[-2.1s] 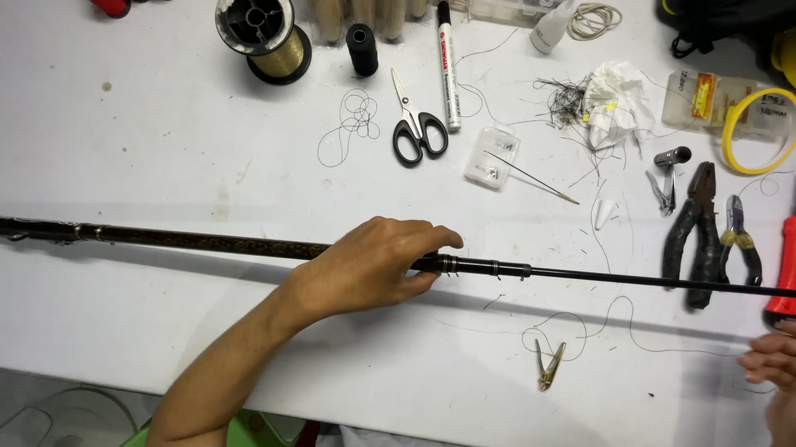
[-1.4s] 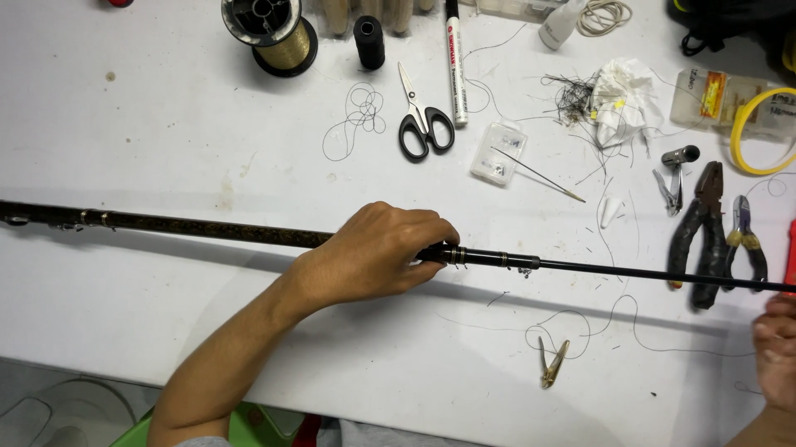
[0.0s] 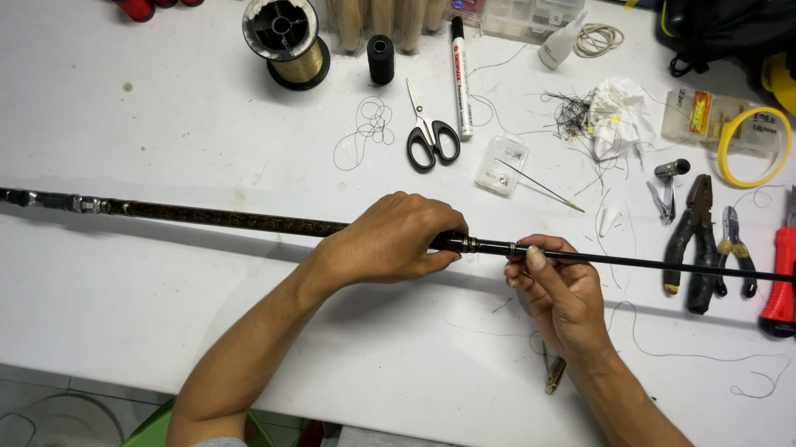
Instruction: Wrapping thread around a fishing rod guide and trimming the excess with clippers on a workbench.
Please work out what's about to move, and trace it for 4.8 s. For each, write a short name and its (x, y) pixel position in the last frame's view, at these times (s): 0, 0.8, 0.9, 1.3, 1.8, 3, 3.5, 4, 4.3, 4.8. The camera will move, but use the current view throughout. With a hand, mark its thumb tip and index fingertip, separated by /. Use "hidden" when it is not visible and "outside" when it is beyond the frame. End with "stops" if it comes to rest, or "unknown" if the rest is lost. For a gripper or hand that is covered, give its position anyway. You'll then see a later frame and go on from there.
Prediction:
left hand: (451, 255)/(461, 234) (449, 259)/(460, 236) (449, 259)/(460, 236) (452, 261)/(460, 242) (451, 262)/(461, 241) (450, 266)/(460, 245) (448, 268)/(463, 245) stops
right hand: (534, 255)/(523, 241) (521, 260)/(518, 244) (519, 261)/(518, 244) (515, 265)/(516, 244) (519, 267)/(515, 243) (513, 264)/(504, 248) (511, 268)/(503, 250) stops

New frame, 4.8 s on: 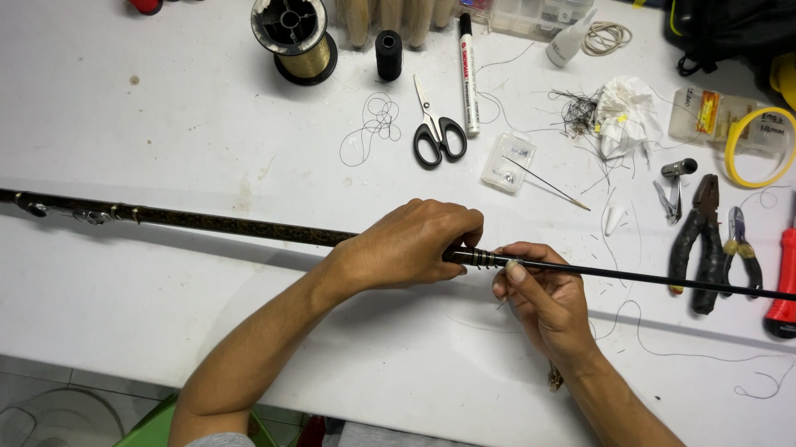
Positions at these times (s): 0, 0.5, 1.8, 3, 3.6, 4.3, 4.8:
left hand: (451, 268)/(471, 245) (465, 274)/(484, 243) (473, 268)/(504, 251) (474, 269)/(501, 252) (464, 273)/(497, 253) (447, 255)/(448, 248) (462, 252)/(454, 249)
right hand: (513, 269)/(505, 249) (531, 271)/(527, 249) (521, 262)/(509, 254) (509, 280)/(507, 257) (517, 267)/(512, 263) (642, 272)/(567, 266) (700, 309)/(678, 308)

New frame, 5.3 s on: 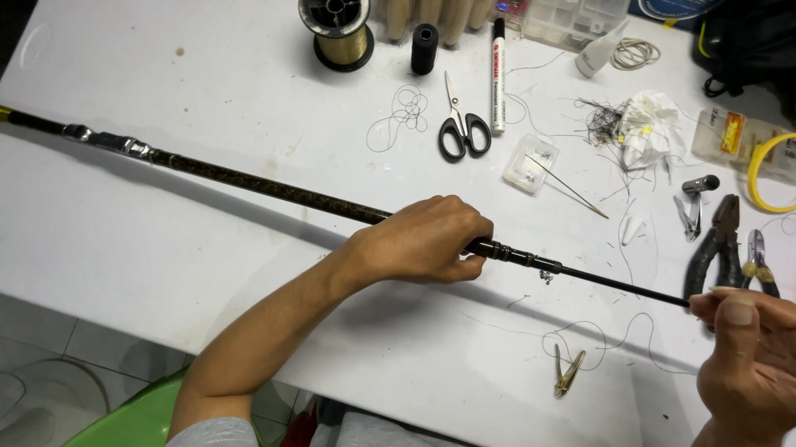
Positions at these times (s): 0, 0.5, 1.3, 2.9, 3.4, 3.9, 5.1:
black telescopic fishing rod: (420, 228) (423, 243) (423, 250) (429, 261) (423, 262) (425, 261) (432, 256)
left hand: (470, 257)/(454, 255) (464, 264)/(459, 263) (472, 280)/(458, 269) (467, 287)/(478, 271) (468, 286)/(477, 273) (475, 285)/(480, 270) (490, 279)/(481, 268)
right hand: (739, 298)/(719, 293) (596, 313)/(629, 286) (544, 312)/(568, 289) unknown

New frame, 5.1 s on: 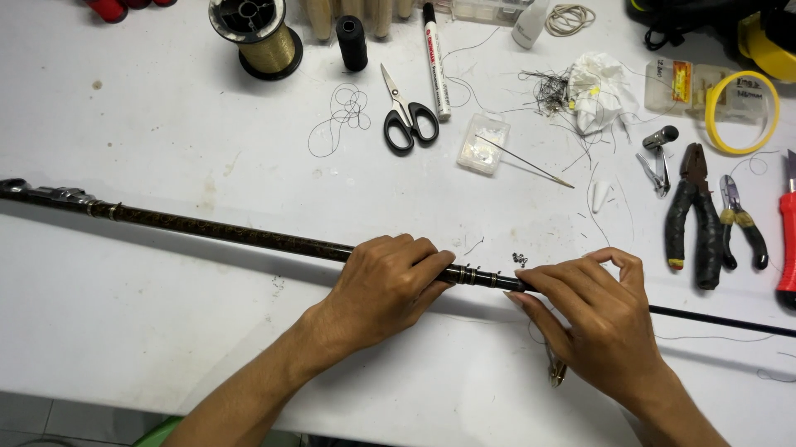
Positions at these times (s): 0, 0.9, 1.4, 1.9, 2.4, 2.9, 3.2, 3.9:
left hand: (454, 275)/(441, 265) (455, 279)/(445, 267) (455, 279)/(446, 266) (444, 274)/(437, 272) (426, 273)/(433, 270) (421, 275)/(438, 268) (425, 282)/(441, 267) (427, 287)/(438, 265)
right hand: (511, 290)/(523, 278) (498, 289)/(512, 279) (498, 289)/(509, 280) (507, 297)/(526, 275) (522, 302)/(533, 269) (536, 307)/(549, 269) (535, 307)/(547, 270) (532, 311)/(540, 269)

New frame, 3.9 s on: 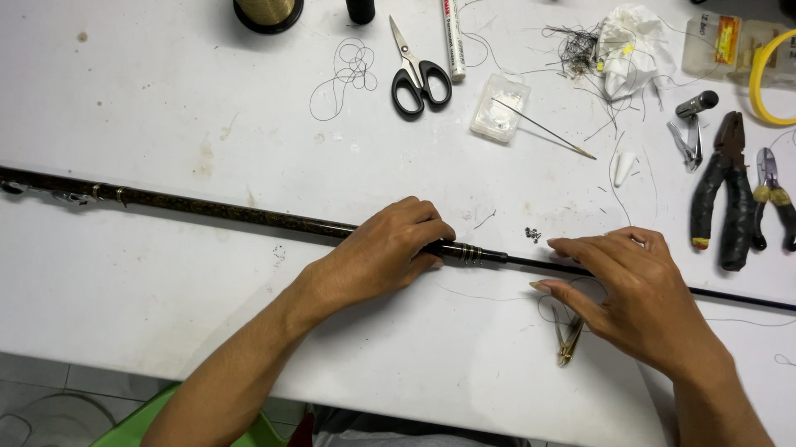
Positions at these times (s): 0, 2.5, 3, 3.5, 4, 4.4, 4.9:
black telescopic fishing rod: (392, 240) (388, 248) (392, 250) (385, 241) (391, 251) (393, 255) (392, 260)
left hand: (435, 263)/(448, 240) (428, 272)/(488, 261) (429, 276)/(497, 267) (433, 272)/(504, 261) (436, 277)/(506, 266) (438, 281)/(510, 270) (449, 281)/(495, 272)

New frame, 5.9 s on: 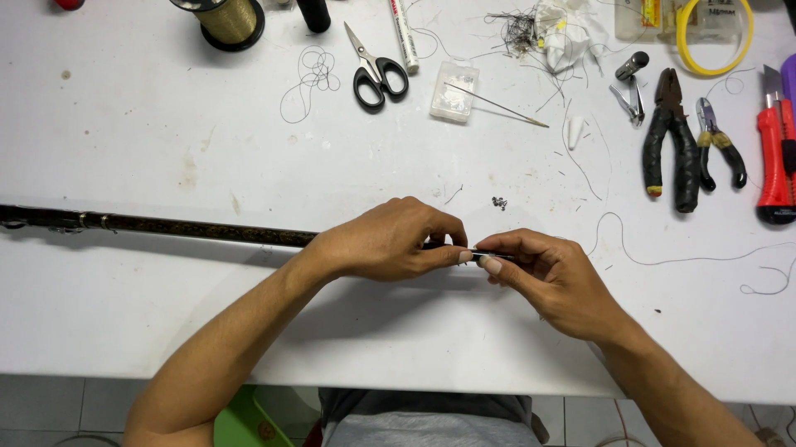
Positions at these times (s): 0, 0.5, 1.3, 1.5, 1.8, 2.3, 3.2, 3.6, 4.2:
black telescopic fishing rod: (367, 245) (363, 240) (365, 239) (366, 239) (363, 235) (343, 236) (337, 214) (332, 205) (325, 185)
left hand: (466, 250)/(463, 256) (457, 263)/(474, 235) (475, 251)/(465, 262) (475, 252)/(469, 260) (483, 250)/(478, 249) (487, 252)/(486, 234) (477, 225)/(468, 212) (468, 211)/(454, 203) (457, 188)/(448, 177)
right hand: (488, 267)/(476, 247) (526, 261)/(513, 244) (536, 259)/(522, 250) (544, 259)/(532, 250) (575, 264)/(566, 241) (588, 273)/(588, 245) (474, 112)/(484, 102) (497, 119)/(510, 108) (492, 120)/(503, 108)

